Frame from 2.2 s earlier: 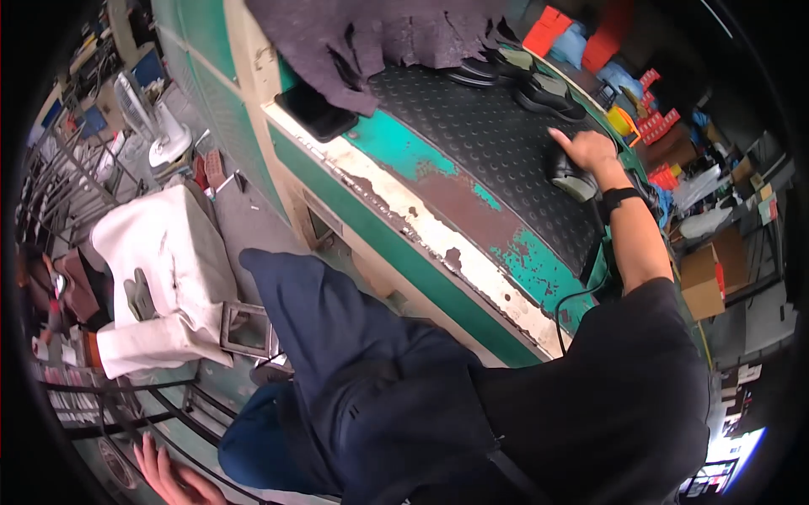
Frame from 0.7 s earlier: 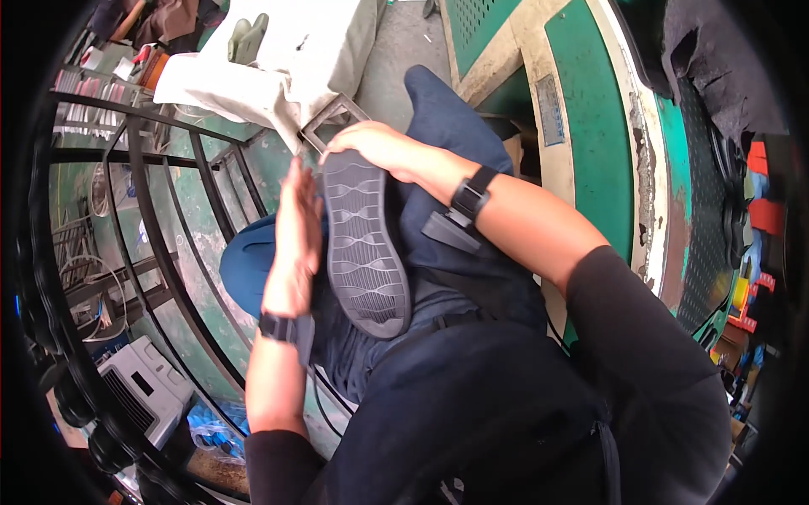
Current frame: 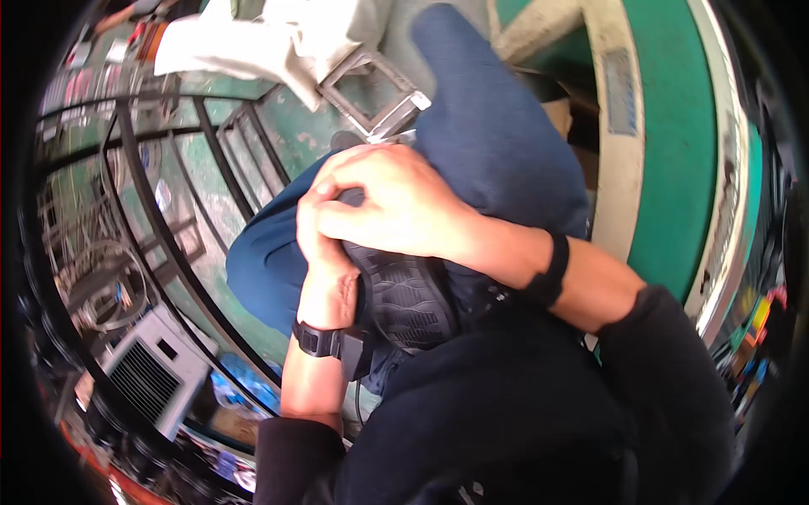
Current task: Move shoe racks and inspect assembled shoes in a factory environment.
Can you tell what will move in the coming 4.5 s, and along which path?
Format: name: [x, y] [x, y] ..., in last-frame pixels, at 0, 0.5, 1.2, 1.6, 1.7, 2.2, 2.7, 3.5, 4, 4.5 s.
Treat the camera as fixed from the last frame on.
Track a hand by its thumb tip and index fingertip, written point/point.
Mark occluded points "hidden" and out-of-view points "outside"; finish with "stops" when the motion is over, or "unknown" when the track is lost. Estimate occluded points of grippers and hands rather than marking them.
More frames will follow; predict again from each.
black slip-on shoe: [398, 280] [404, 244] [533, 192] [275, 383] [187, 417] hidden hidden hidden hidden outside
black slip-on shoe: hidden hidden hidden hidden hidden hidden hidden [737, 324] hidden [417, 219]
olive green shoe last: hidden hidden [403, 89] hidden [248, 1] stops
left hand: [314, 184]/[344, 153] [337, 243]/[411, 221] [404, 476]/[314, 235] [308, 436]/[194, 451] [308, 433]/[222, 440] outside unknown
right hand: [324, 214]/[331, 199] [335, 62]/[316, 120] [443, 135]/[414, 142] [235, 308]/[195, 262] [161, 453]/[128, 338] [209, 426]/[164, 368] unknown

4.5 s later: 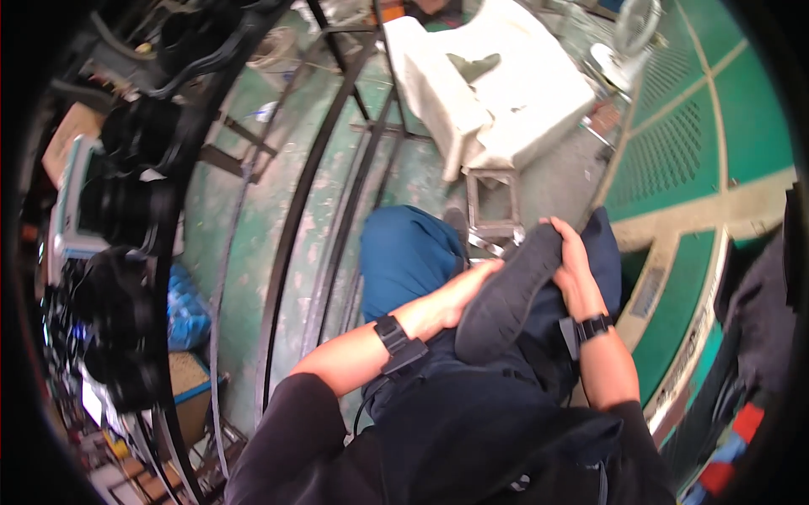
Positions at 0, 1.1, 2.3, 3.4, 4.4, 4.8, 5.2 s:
black slip-on shoe: [509, 293] [518, 308] [157, 487] hidden hidden hidden hidden
black slip-on shoe: hidden hidden hidden [731, 415] hidden [564, 297] [504, 298]
left hand: [503, 259]/[520, 273] [492, 281]/[526, 288] [352, 427]/[298, 484] [520, 300]/[553, 285] [609, 363]/[670, 327] [546, 286]/[552, 263] [506, 234]/[494, 218]
right hand: [552, 219]/[541, 222] [539, 190]/[516, 201] [345, 451]/[233, 344] [732, 421]/[726, 433] unknown

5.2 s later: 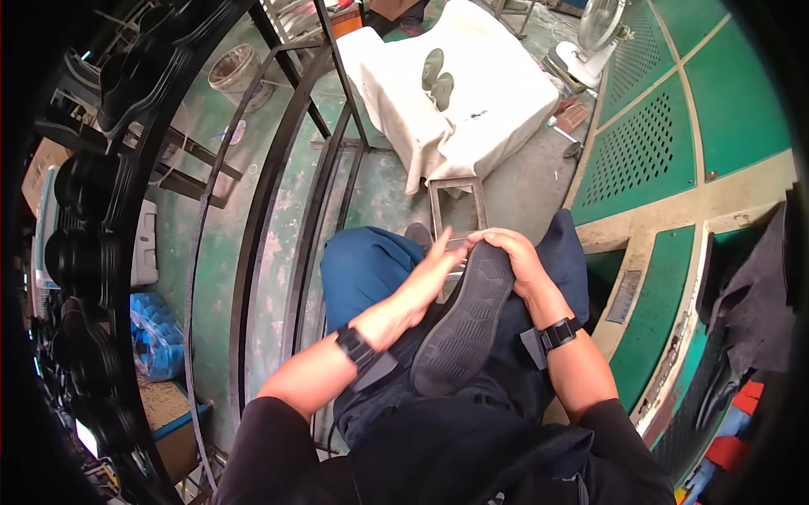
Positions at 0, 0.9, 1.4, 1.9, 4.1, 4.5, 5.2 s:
black slip-on shoe: [465, 318] [477, 293] [479, 317] [575, 326] hidden hidden hidden
black slip-on shoe: [736, 414] [736, 414] [736, 414] [736, 414] [736, 414] [714, 388] [729, 421]
olive green shoe last: hidden hidden hidden [517, 218] [427, 63] stops
left hand: [460, 252]/[449, 234] [455, 288]/[479, 294] [455, 348]/[439, 306] [489, 401]/[531, 289] [313, 427]/[178, 402] [478, 322]/[494, 290] [628, 406]/[663, 324]
right hand: [489, 235]/[476, 241] [526, 204]/[494, 206] [519, 222]/[492, 210] [534, 205]/[497, 201] [760, 273]/[750, 248] [723, 374]/[732, 378] unknown

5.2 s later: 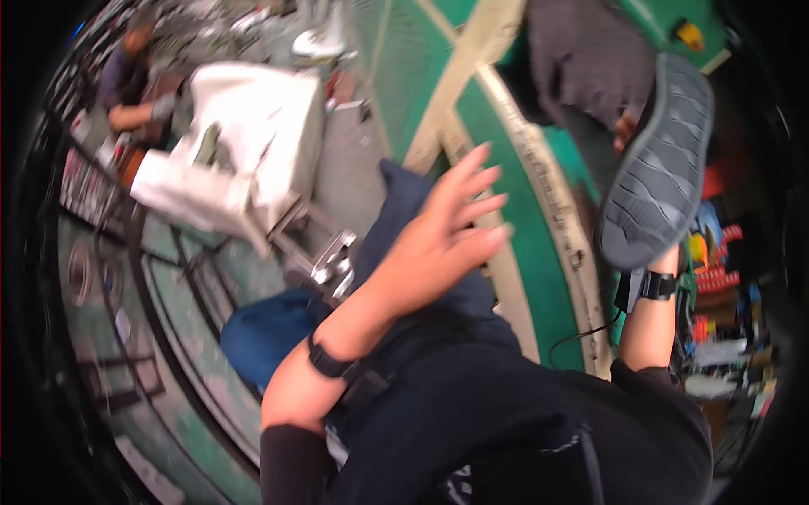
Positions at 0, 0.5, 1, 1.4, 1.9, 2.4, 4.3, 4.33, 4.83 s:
black slip-on shoe: [657, 162] [365, 280] [360, 305] [362, 316] [349, 285] [353, 304] hidden hidden hidden
left hand: [493, 237]/[475, 158] [338, 279]/[350, 265] [318, 229]/[332, 222] [317, 248]/[334, 237] [313, 289]/[337, 279] [348, 324]/[364, 312] unknown
right hand: [677, 134]/[643, 109] [353, 199]/[349, 206] [325, 233]/[316, 240] [328, 251]/[321, 256] [327, 183]/[308, 213] [324, 212]/[311, 232] [178, 350]/[159, 352] [173, 328]/[157, 331] [454, 25]/[419, 31]

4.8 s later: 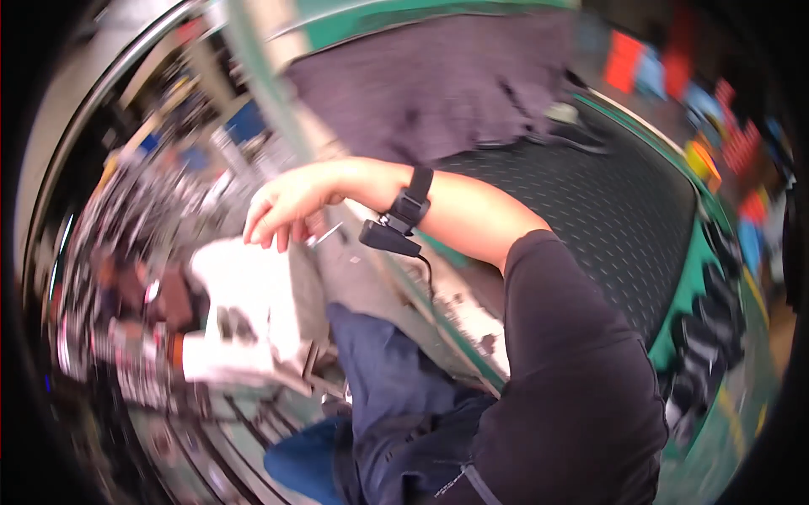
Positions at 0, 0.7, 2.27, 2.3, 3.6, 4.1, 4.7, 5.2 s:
black slip-on shoe: [571, 133] [589, 165] [359, 426] [359, 426] [345, 429] [361, 434] [358, 439] [356, 451]
olive green shoe last: [561, 114] [580, 178] hidden hidden hidden hidden hidden hidden
left hand: outside [276, 444]/[271, 430] [305, 383]/[317, 381] [305, 385]/[318, 382] [321, 448]/[344, 419] [326, 446]/[350, 428] [329, 456]/[354, 439] [324, 472]/[355, 446]
right hand: [256, 240]/[255, 244] [566, 144]/[584, 139] [309, 389]/[312, 396] [309, 391]/[313, 397] [287, 381]/[294, 395] [336, 379]/[326, 386] [319, 379]/[315, 393] [309, 378]/[303, 400]

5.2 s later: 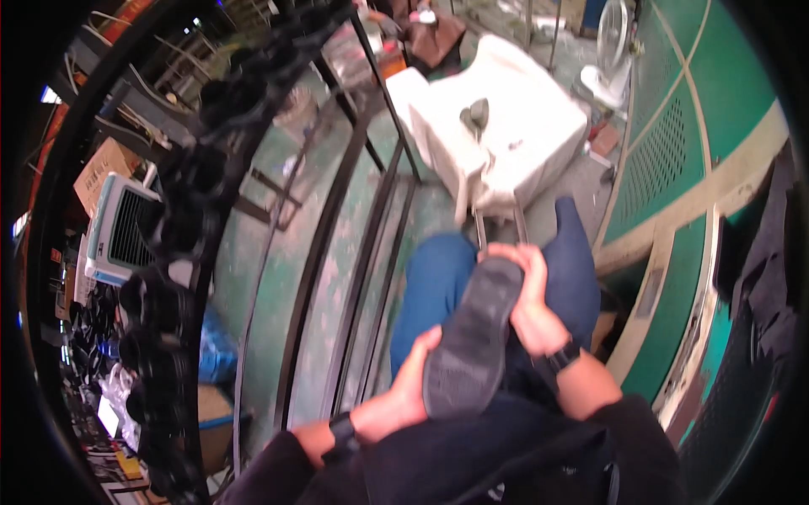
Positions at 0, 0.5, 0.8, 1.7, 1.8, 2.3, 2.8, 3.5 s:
black slip-on shoe: [474, 338] [596, 313] [564, 274] [146, 466] outside outside outside hidden
olive green shoe last: hidden [552, 251] [527, 111] [480, 134] stops
left hand: [436, 327]/[482, 336] [538, 351]/[563, 268] [485, 359]/[495, 243] [214, 488]/[189, 491] [146, 502]/outside outside outside [166, 500]/[153, 497]
right hand: [524, 245]/[493, 249] [535, 230]/[520, 231] [524, 201]/[507, 202] [563, 168]/[539, 161] [581, 156]/[556, 148] [575, 149]/[552, 144] [562, 155]/[541, 151] [571, 161]/[549, 160]

